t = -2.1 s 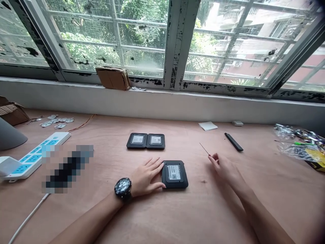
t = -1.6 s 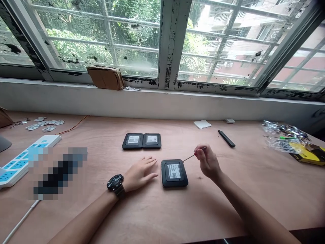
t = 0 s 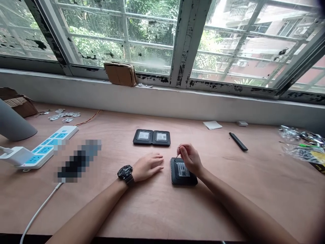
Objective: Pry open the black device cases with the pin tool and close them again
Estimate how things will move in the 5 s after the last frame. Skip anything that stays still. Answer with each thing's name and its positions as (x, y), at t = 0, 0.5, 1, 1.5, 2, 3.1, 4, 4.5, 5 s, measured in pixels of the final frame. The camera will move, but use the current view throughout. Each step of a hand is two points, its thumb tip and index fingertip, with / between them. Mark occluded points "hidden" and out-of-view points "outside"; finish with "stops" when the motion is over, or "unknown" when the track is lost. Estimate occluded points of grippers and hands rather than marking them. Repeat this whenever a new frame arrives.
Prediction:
small red-handled screwdriver: (179, 155) (178, 155) (206, 146) (204, 152) (203, 154) (200, 155) (199, 156) (207, 150) (209, 150)
black device case with label: (183, 171) (183, 171) (185, 171) (183, 172) (147, 167) (138, 163) (145, 138) stops
black device case with label: (161, 138) (161, 138) (161, 138) (161, 138) (161, 138) (161, 138) (161, 138) (184, 140) (184, 168)
left hand: (163, 168)/(166, 165) (163, 167)/(167, 164) (163, 170)/(177, 161) (186, 185)/(187, 168) (154, 168)/(153, 158) (155, 171)/(151, 153) (159, 150)/(156, 135) (182, 152)/(182, 141) (176, 183)/(181, 174)
right hand: (182, 148)/(180, 151) (182, 149)/(175, 148) (204, 144)/(208, 144) (197, 153)/(198, 153) (196, 154)/(196, 154) (195, 156)/(195, 156) (194, 157)/(193, 158) (202, 150)/(199, 149) (202, 149)/(201, 148)

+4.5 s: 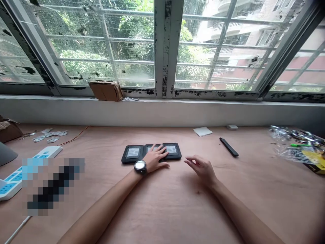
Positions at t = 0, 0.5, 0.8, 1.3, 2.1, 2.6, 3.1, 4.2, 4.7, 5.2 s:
small red-handled screwdriver: (192, 161) (194, 161) (192, 163) (184, 175) (178, 172) (163, 174) (162, 177) (193, 168) stops
black device case with label: (172, 151) (170, 183) (171, 191) (173, 192) (172, 193) (172, 193) (172, 193) (173, 192) (172, 192) (164, 193)
left hand: (169, 165)/(170, 152) (161, 202)/(167, 191) (152, 192)/(163, 188) (164, 212)/(169, 194) (151, 189)/(154, 179) (146, 180)/(150, 175) (150, 168)/(151, 152) (171, 216)/(166, 170) (169, 216)/(164, 169) (165, 218)/(156, 172)
right hand: (187, 162)/(186, 160) (188, 160)/(188, 159) (186, 163)/(185, 161) (189, 172)/(187, 171) (181, 164)/(179, 168) (167, 166)/(165, 171) (167, 166)/(164, 166) (172, 189)/(180, 179) (168, 194)/(178, 179) (179, 180)/(182, 177)

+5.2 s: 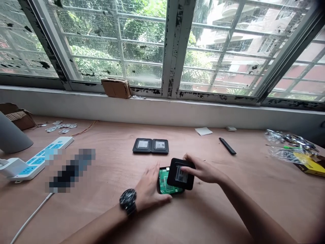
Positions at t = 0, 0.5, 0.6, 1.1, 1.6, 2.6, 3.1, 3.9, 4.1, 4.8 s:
black device case with label: (169, 182) (163, 184) (162, 183) (159, 177) (159, 177) (172, 178) (172, 181) stops
black case cover: (181, 174) (190, 175) (189, 176) (184, 176) (182, 176) (197, 172) (174, 176) (172, 179) stops
left hand: (170, 202)/(162, 164) (163, 203)/(158, 167) (163, 201)/(159, 166) (159, 194)/(156, 162) (152, 195)/(150, 165) (162, 196)/(163, 159) (150, 170)/(151, 153) (151, 172)/(153, 159) stops
right hand: (184, 169)/(186, 168) (201, 174)/(197, 176) (201, 178)/(197, 179) (197, 176)/(193, 180) (199, 184)/(194, 168) (202, 179)/(201, 155) (169, 191)/(164, 162) (163, 194)/(161, 167) stops

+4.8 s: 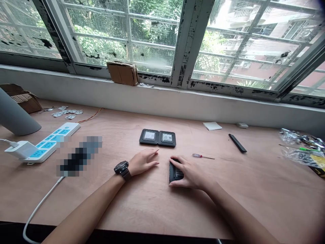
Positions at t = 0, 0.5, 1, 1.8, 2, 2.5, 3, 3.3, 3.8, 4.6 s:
small red-handled screwdriver: (203, 157) (203, 157) (203, 157) (197, 155) (203, 153) (195, 156) (192, 158) (192, 155) (176, 157) (213, 146)
left hand: (158, 163)/(160, 149) (172, 186)/(178, 176) (173, 188)/(182, 183) (169, 178)/(174, 162) (172, 188)/(175, 163) (172, 183)/(174, 162) (164, 166)/(166, 157) (161, 162)/(162, 156) (158, 159)/(160, 156) (163, 177)/(177, 169)
right hand: (171, 188)/(168, 160) (187, 194)/(187, 159) (185, 189)/(184, 163) (197, 157)/(195, 153) (201, 154)/(199, 152) (199, 152)/(195, 149) (194, 156)/(193, 156) (194, 148)/(193, 147) (179, 151)/(176, 152) (206, 146)/(209, 146)

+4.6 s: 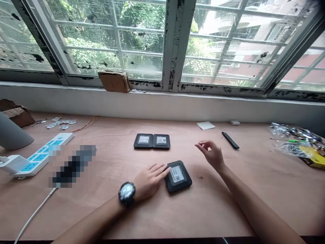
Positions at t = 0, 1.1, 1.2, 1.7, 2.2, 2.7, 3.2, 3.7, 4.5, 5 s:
small red-handled screwdriver: (205, 146) (196, 157) (195, 158) (201, 155) (198, 157) (198, 157) (198, 157) (193, 157) (188, 158) (186, 157)
black device case with label: (144, 141) (144, 141) (144, 141) (144, 141) (144, 141) (158, 142) (164, 142) stops
black device case with label: (161, 141) (161, 141) (161, 141) (161, 141) (166, 146) (175, 172) (174, 173) (175, 176) (177, 174) (177, 174)
black device case with label: (177, 176) (166, 172) (161, 172) (131, 170) (123, 144) (141, 140) (147, 141) stops
left hand: (158, 180)/(171, 171) (180, 187)/(182, 171) (174, 188)/(177, 171) (141, 179)/(145, 162) (135, 153)/(131, 136) (153, 150)/(153, 138) (159, 153)/(161, 146) (170, 190)/(171, 160) (169, 187)/(171, 163) (167, 188)/(170, 161)
right hand: (198, 146)/(201, 146) (191, 160)/(190, 160) (191, 160)/(190, 161) (179, 162)/(175, 158) (167, 164)/(167, 148) (180, 204)/(178, 177) (193, 159)/(189, 151) (193, 158)/(192, 159) (191, 158)/(186, 154) (190, 151)/(185, 147)

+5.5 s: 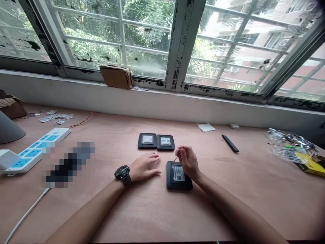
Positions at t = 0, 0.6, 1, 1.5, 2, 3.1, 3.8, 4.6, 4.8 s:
small red-handled screwdriver: (177, 157) (176, 156) (175, 158) (196, 146) (206, 158) stops
black device case with label: (179, 176) (179, 176) (179, 176) (179, 176) (181, 175) (177, 174) (176, 176) (162, 169) (162, 168)
black case cover: hidden hidden hidden hidden (180, 173) (177, 173) (178, 171) (187, 167) (185, 167)
left hand: (161, 173)/(163, 158) (161, 170)/(163, 160) (160, 169)/(163, 160) (161, 170)/(164, 160) (177, 191)/(176, 159) (173, 190)/(171, 154) (174, 190)/(170, 151) (162, 186)/(160, 152) (162, 186)/(160, 152)
right hand: (182, 151)/(178, 150) (180, 152)/(176, 152) (177, 153)/(172, 151) (191, 148)/(188, 146) (187, 168)/(184, 162) (173, 170)/(182, 163) (178, 168)/(181, 164) (198, 165)/(196, 168) (197, 165)/(194, 169)

